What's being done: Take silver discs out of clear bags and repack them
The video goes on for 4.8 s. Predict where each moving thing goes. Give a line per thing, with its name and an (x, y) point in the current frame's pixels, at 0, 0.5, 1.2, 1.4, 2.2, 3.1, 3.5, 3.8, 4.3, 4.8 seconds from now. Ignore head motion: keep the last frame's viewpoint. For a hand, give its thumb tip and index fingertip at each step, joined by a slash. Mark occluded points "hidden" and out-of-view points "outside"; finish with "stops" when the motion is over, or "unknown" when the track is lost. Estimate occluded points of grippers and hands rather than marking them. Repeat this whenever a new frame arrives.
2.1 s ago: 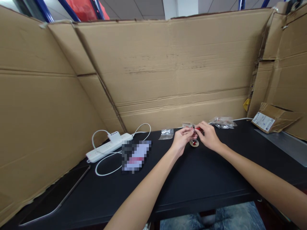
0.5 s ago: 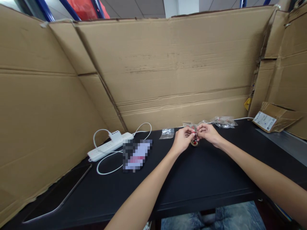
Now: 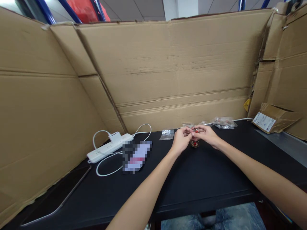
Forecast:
silver disc with red tab: (195, 131) (195, 131) (196, 130) (196, 131) (202, 128) (192, 129) (191, 130) (191, 131) (192, 130) (193, 129)
silver disc: (194, 144) (194, 144) (194, 144) (194, 144) (196, 143) hidden hidden (189, 133) (189, 133) (190, 131)
left hand: (194, 133)/(194, 133) (195, 131)/(193, 131) (194, 128)/(190, 130) (193, 129)/(191, 130) (195, 142)/(194, 141) (189, 130)/(192, 129) (190, 128)/(192, 128) (191, 128)/(192, 128) (189, 128)/(192, 128) (189, 126)/(192, 128)
right hand: (192, 134)/(193, 130) (194, 132)/(195, 132) (196, 132)/(192, 129) (196, 132)/(193, 129) (200, 129)/(200, 126) (194, 133)/(187, 128) (193, 133)/(190, 126) (194, 133)/(190, 126) (194, 131)/(192, 123) (196, 128)/(197, 126)

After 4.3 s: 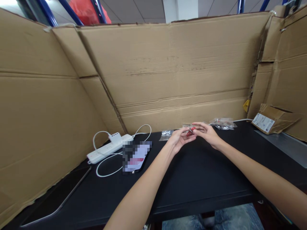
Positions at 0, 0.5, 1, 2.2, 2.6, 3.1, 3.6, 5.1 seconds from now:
silver disc: (189, 134) (190, 132) (194, 132) (194, 130) (194, 131) (191, 131) (193, 129) (193, 132)
small clear plastic bag: (166, 135) (166, 135) (166, 135) (166, 135) (166, 135) (166, 135) (164, 136) (188, 136)
left hand: (189, 129)/(192, 129) (189, 127)/(192, 129) (192, 129)/(193, 130) (191, 128)/(193, 130) (190, 127)/(192, 130) (188, 128)/(190, 130) (182, 127)/(182, 129) (189, 132)/(189, 132)
right hand: (194, 132)/(192, 124) (196, 129)/(197, 127) (194, 135)/(193, 128) (197, 135)/(196, 132) (198, 133)/(197, 132) (196, 134)/(195, 133) (198, 132)/(198, 131) (198, 135)/(198, 135)

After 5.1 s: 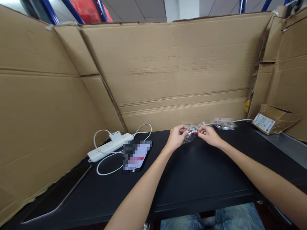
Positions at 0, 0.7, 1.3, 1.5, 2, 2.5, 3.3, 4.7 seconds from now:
silver disc with red tab: (194, 132) (195, 133) (194, 131) (193, 132) (194, 131) (194, 132) (195, 136) (195, 138)
silver disc: (193, 132) (194, 133) (193, 131) (192, 132) (194, 131) (193, 132) (194, 136) (194, 138)
small clear plastic bag: (189, 135) (191, 138) (192, 133) (192, 133) (193, 132) (193, 133) (196, 138) (195, 137)
left hand: (190, 132)/(190, 131) (195, 134)/(195, 130) (196, 131)/(196, 128) (198, 132)/(198, 129) (196, 133)/(195, 128) (198, 135)/(197, 131) (202, 139)/(199, 136) (193, 129)/(194, 131)

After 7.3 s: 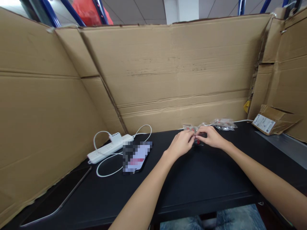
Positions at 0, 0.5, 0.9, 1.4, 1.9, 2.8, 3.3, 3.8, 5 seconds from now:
silver disc with red tab: hidden hidden (193, 140) (187, 136) (187, 135) (221, 120) stops
silver disc: hidden hidden (192, 140) (186, 136) (186, 135) (221, 120) stops
small clear plastic bag: (197, 141) (195, 140) (193, 138) (186, 136) (187, 136) (221, 119) stops
small clear plastic bag: hidden hidden hidden (202, 129) (202, 129) (202, 129) (203, 129) (201, 136) (194, 137)
silver disc: hidden hidden hidden hidden hidden (202, 129) (202, 129) (200, 137) (193, 136)
silver disc with red tab: hidden hidden hidden hidden hidden (203, 128) (203, 128) (201, 137) (193, 136)
left hand: (196, 138)/(198, 138) (195, 137)/(195, 139) (190, 135)/(189, 140) (184, 131)/(182, 136) (185, 125)/(185, 130) (190, 132)/(190, 138) (192, 136)/(191, 140) (192, 137)/(192, 141) (197, 139)/(195, 135)
right hand: (196, 137)/(196, 139) (195, 137)/(196, 138) (197, 134)/(197, 135) (204, 127)/(205, 128) (191, 138)/(192, 138) (219, 123)/(222, 121) (208, 133)/(207, 129) (202, 135)/(203, 136) (203, 125)/(204, 124)

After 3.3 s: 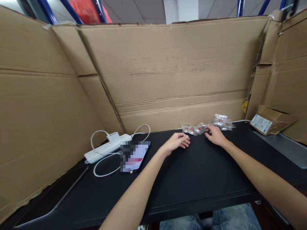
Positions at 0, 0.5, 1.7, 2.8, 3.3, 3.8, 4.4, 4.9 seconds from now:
small clear plastic bag: (201, 128) (199, 136) (192, 136) (188, 129) (188, 129) (188, 130) (186, 133) (177, 127)
silver disc: (201, 129) (199, 137) (191, 136) (189, 132) (190, 131) (190, 132) (192, 133) (194, 131)
silver disc with red tab: (201, 128) (200, 137) (192, 136) (190, 131) (191, 131) (191, 132) (193, 133) (195, 132)
left hand: (191, 136)/(190, 140) (191, 137)/(190, 141) (195, 139)/(194, 135) (187, 128)/(188, 128) (189, 128)/(187, 129) (188, 128)/(188, 130) (188, 127)/(189, 131) (171, 126)/(171, 127)
right hand: (206, 133)/(206, 129) (200, 135)/(202, 137) (202, 125)/(202, 124) (194, 132)/(191, 131) (194, 131)/(194, 130) (194, 132)/(194, 131) (195, 131)/(196, 131) (198, 130)/(200, 129)

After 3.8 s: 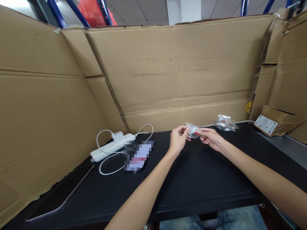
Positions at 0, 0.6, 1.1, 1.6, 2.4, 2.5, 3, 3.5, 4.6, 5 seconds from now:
small clear plastic bag: (192, 130) (190, 133) (180, 127) (166, 132) (169, 133) stops
silver disc: (193, 132) (195, 133) (197, 131) (196, 133) (195, 134) (196, 134) (194, 136) (193, 135) (193, 137) (190, 142)
silver disc with red tab: (194, 132) (196, 133) (198, 132) (197, 133) (197, 134) (197, 134) (195, 137) (195, 136) (194, 136) (200, 138)
left hand: (191, 128)/(191, 130) (191, 127)/(192, 131) (174, 125)/(174, 127) (170, 129)/(165, 126) (179, 137)/(174, 136) (181, 134)/(178, 133) (194, 135)/(193, 136) (193, 133)/(190, 135) (194, 139)/(192, 138) (190, 141)/(188, 139)
right hand: (197, 132)/(197, 131) (198, 131)/(199, 131) (201, 130)/(202, 129) (198, 132)/(200, 132) (198, 132)/(200, 133) (198, 132)/(199, 133) (196, 134)/(197, 133) (196, 133)/(197, 134) (196, 140)/(195, 142) (203, 130)/(204, 130)

